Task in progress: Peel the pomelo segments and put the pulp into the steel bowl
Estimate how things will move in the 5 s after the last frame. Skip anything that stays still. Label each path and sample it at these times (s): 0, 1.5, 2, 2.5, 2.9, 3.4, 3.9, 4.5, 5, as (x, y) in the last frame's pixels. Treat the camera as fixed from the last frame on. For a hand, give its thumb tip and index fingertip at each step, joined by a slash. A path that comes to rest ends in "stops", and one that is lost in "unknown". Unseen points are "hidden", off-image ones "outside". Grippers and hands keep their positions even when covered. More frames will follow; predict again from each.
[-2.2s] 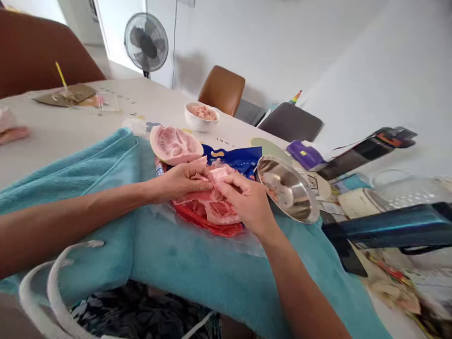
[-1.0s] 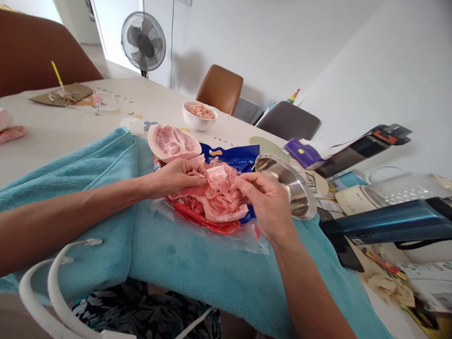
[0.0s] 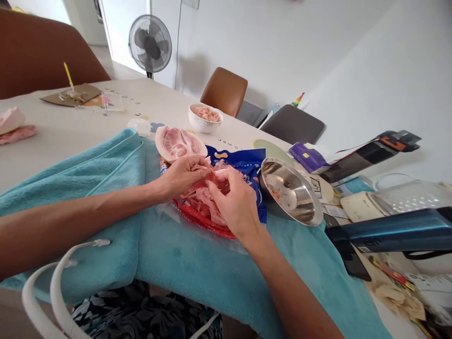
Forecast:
pink pomelo segment with membrane: (203, 180) (199, 178) (203, 179) (208, 178) (212, 178) (206, 177) (209, 176) (208, 178) (202, 177)
left hand: (210, 171)/(210, 174) (209, 166)/(212, 173) (210, 167)/(211, 171) (214, 172)/(211, 180) (216, 173)/(214, 179) (215, 166)/(212, 167) (217, 183)/(218, 173) (212, 177)/(215, 169) (216, 172)/(215, 169)
right hand: (209, 182)/(214, 184) (308, 168)/(299, 182) (215, 179)/(220, 170) (212, 185)/(210, 184) (219, 186)/(212, 187) (213, 179)/(214, 181) (223, 186)/(214, 185) (232, 177)/(229, 180) (292, 169)/(287, 164)

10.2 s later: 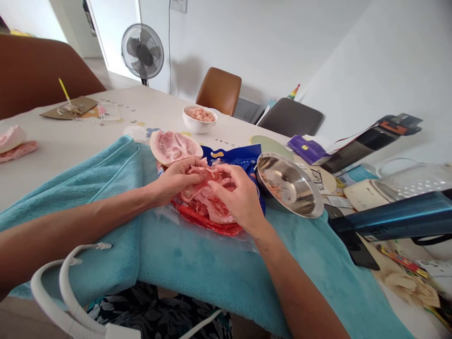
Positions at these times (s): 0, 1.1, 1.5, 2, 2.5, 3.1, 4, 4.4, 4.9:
left hand: (211, 178)/(209, 169) (206, 187)/(210, 180) (206, 187)/(211, 180) (206, 188)/(213, 179) (206, 183)/(210, 176) (204, 176)/(207, 168) (206, 166)/(198, 171) (203, 166)/(201, 170) (212, 175)/(211, 179)
right hand: (212, 181)/(213, 169) (211, 181)/(209, 185) (214, 182)/(211, 186) (210, 179)/(212, 186) (213, 176)/(210, 178) (220, 173)/(216, 175) (291, 163)/(287, 167) (286, 162)/(293, 152) (214, 183)/(209, 178)

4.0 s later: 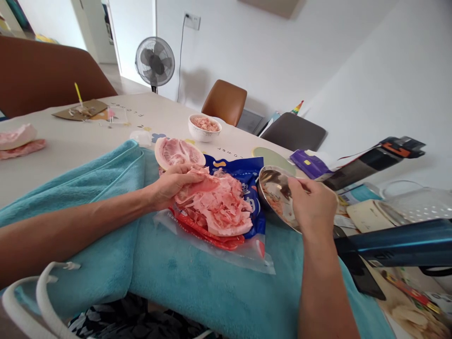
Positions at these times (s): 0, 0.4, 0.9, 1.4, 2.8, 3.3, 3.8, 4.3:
pink pomelo segment with membrane: (197, 186) (197, 185) (203, 190) (203, 196) (198, 192) (205, 194) (204, 189) (203, 187)
left hand: (208, 176)/(199, 181) (204, 176)/(202, 180) (213, 185)/(212, 190) (214, 187)/(213, 189) (208, 184)/(210, 176) (212, 191)/(213, 187) (199, 194)/(210, 182) (199, 194)/(217, 175)
right hand: (292, 179)/(289, 183) (288, 178)/(295, 168) (215, 194)/(210, 188) (223, 191)/(212, 191) (279, 176)/(270, 179) (224, 191)/(219, 199) (249, 184)/(244, 188) (280, 181)/(276, 188)

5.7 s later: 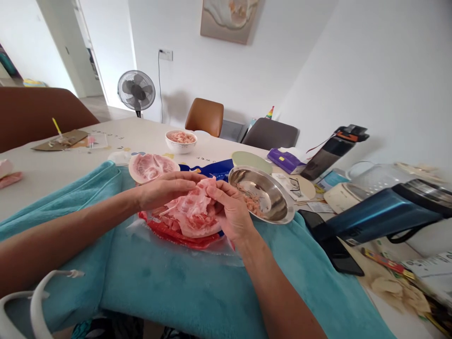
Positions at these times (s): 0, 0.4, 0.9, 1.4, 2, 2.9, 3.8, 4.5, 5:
pink pomelo segment with membrane: (201, 197) (195, 193) (191, 190) (188, 190) (179, 191) (183, 193) (175, 188) (181, 192) (166, 184)
left hand: (198, 186)/(208, 179) (201, 197)/(202, 191) (197, 202)/(199, 175) (200, 201)/(193, 192) (186, 173)/(191, 179) (191, 180)/(187, 187) (188, 173)/(179, 181) (187, 181)/(183, 180) (179, 161)/(174, 174)
right hand: (206, 186)/(210, 193) (200, 188)/(204, 198) (203, 187)/(203, 186) (193, 191)/(198, 189) (207, 181)/(206, 190) (182, 198)/(188, 201) (175, 197)/(181, 198) (181, 200)/(180, 214) (189, 190)/(189, 205)

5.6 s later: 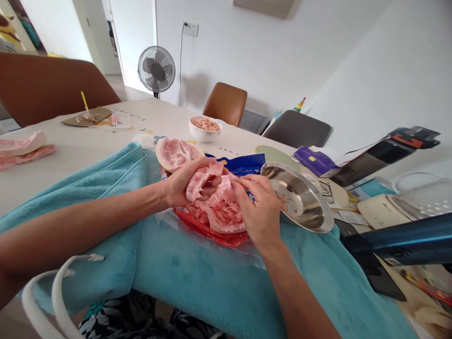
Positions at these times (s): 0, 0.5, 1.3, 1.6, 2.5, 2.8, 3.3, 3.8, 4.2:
pink pomelo segment with membrane: (203, 181) (205, 195) (205, 192) (205, 195) (197, 189) (197, 188) (198, 194) (198, 198) (198, 193)
left hand: (222, 162)/(220, 174) (225, 175)/(219, 187) (224, 173)/(218, 187) (224, 176)/(219, 189) (223, 181)/(218, 191) (222, 171)/(215, 188) (224, 176)/(211, 197) (226, 187)/(217, 200) (219, 189)/(214, 196)
right hand: (237, 183)/(232, 183) (225, 192)/(217, 184) (227, 189)/(220, 186) (227, 190)/(217, 185) (260, 181)/(250, 185) (229, 185)/(228, 182) (224, 192)/(213, 185) (229, 193)/(217, 193) (237, 187)/(226, 188)

